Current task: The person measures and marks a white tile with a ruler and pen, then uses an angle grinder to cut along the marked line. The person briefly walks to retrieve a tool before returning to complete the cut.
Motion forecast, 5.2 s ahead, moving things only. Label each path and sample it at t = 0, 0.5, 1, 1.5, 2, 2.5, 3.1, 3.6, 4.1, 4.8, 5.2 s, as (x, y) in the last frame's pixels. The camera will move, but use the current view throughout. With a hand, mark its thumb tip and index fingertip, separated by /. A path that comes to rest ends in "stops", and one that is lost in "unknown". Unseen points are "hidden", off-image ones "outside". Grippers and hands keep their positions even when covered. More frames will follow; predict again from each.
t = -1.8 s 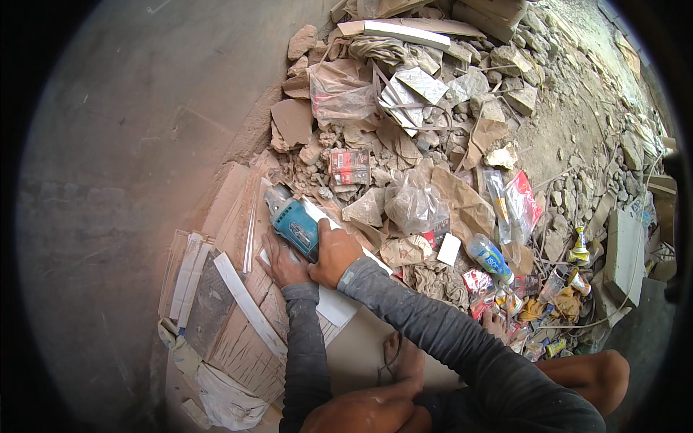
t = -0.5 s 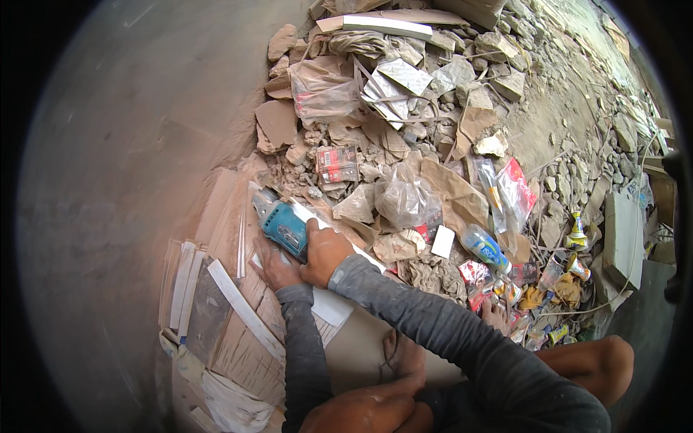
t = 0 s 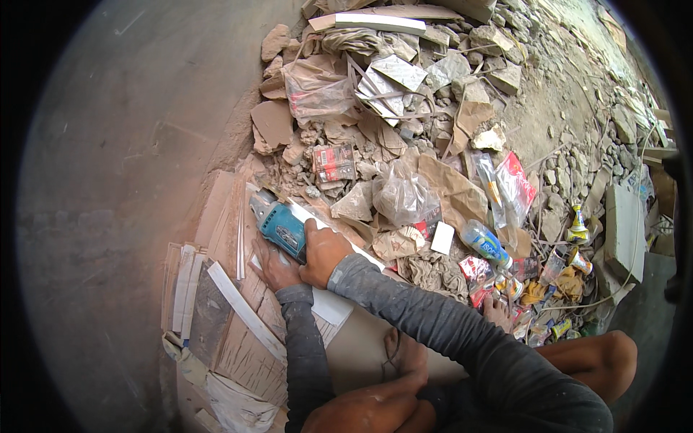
teal angle grinder: (281, 226) (281, 226) (279, 225) (283, 227) (283, 228) (285, 230) (288, 231) (291, 234) (293, 236) stops
right hand: (302, 263)/(315, 235) (303, 262)/(313, 235) (301, 262)/(313, 235) (306, 266)/(316, 235) (309, 268)/(320, 241) (311, 268)/(319, 241) (314, 272)/(323, 242) (318, 274)/(325, 244) stops

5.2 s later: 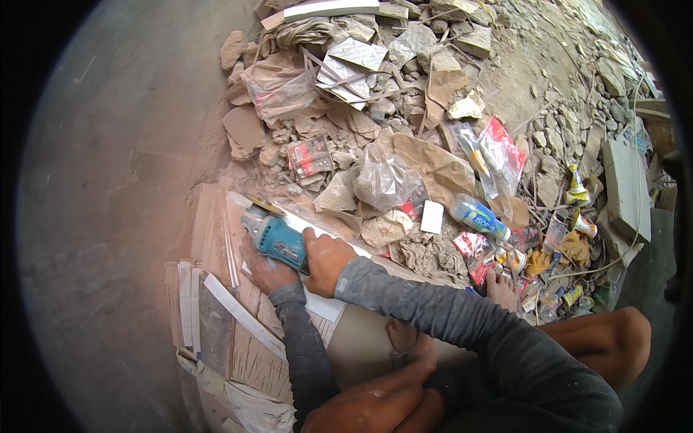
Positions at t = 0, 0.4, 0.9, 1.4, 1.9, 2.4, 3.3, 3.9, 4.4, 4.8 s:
teal angle grinder: (279, 240) (283, 242) (286, 243) (287, 244) (290, 246) (291, 247) (294, 249) (297, 251) stops
right hand: (308, 277)/(313, 241) (313, 280)/(317, 243) (315, 280)/(318, 243) (316, 280)/(319, 244) (321, 283)/(324, 248) (324, 284)/(327, 249) (329, 284)/(331, 253) (332, 287)/(334, 254) (333, 287)/(335, 255) unknown

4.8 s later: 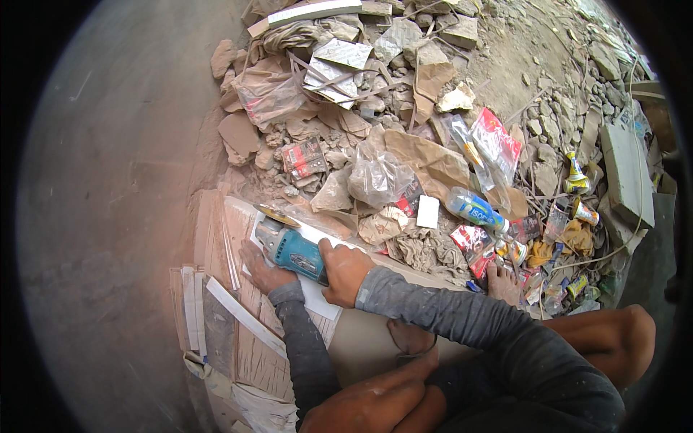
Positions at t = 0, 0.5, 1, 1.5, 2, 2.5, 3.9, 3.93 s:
teal angle grinder: (297, 252) (299, 253) (301, 255) (302, 255) (305, 258) (307, 258) (313, 264) (313, 264)

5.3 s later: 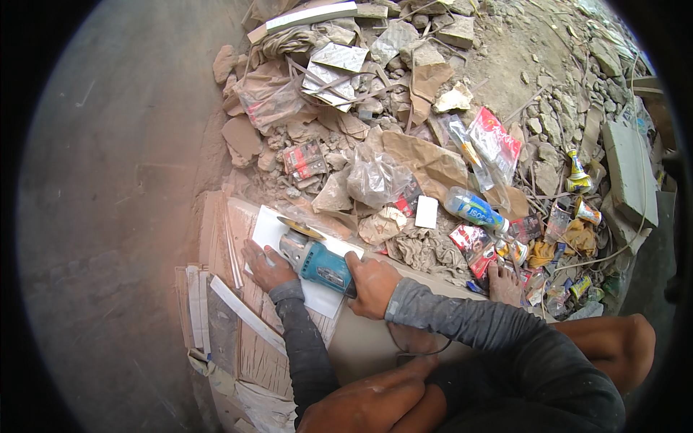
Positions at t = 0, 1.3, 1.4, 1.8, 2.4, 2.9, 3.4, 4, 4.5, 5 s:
teal angle grinder: (321, 265) (329, 269) (330, 269) (335, 272) (336, 273) (339, 274) (341, 275) (343, 276) (347, 279) (351, 280)
right hand: (352, 299)/(356, 264) (363, 303)/(364, 269) (363, 304)/(365, 270) (368, 306)/(370, 270) (370, 306)/(370, 270) (371, 308)/(372, 272) (372, 310)/(375, 274) (374, 311)/(377, 275) (377, 313)/(379, 277) (380, 314)/(382, 279)

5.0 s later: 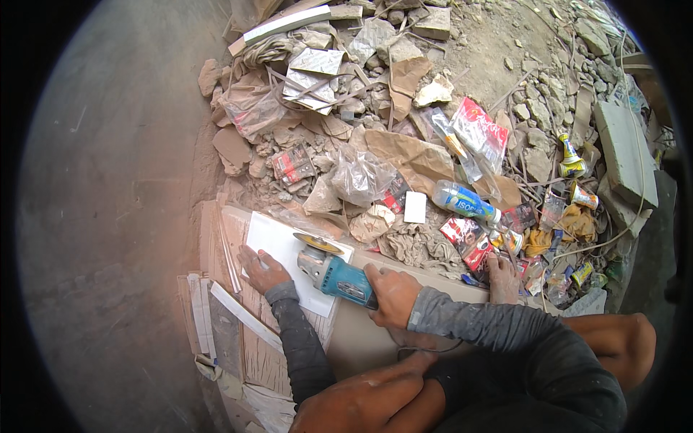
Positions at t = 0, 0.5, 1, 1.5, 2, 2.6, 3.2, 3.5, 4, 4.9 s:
teal angle grinder: (342, 279) (348, 282) (349, 283) (353, 284) (357, 286) (361, 287) (365, 288) (370, 290) (325, 273) (296, 256)

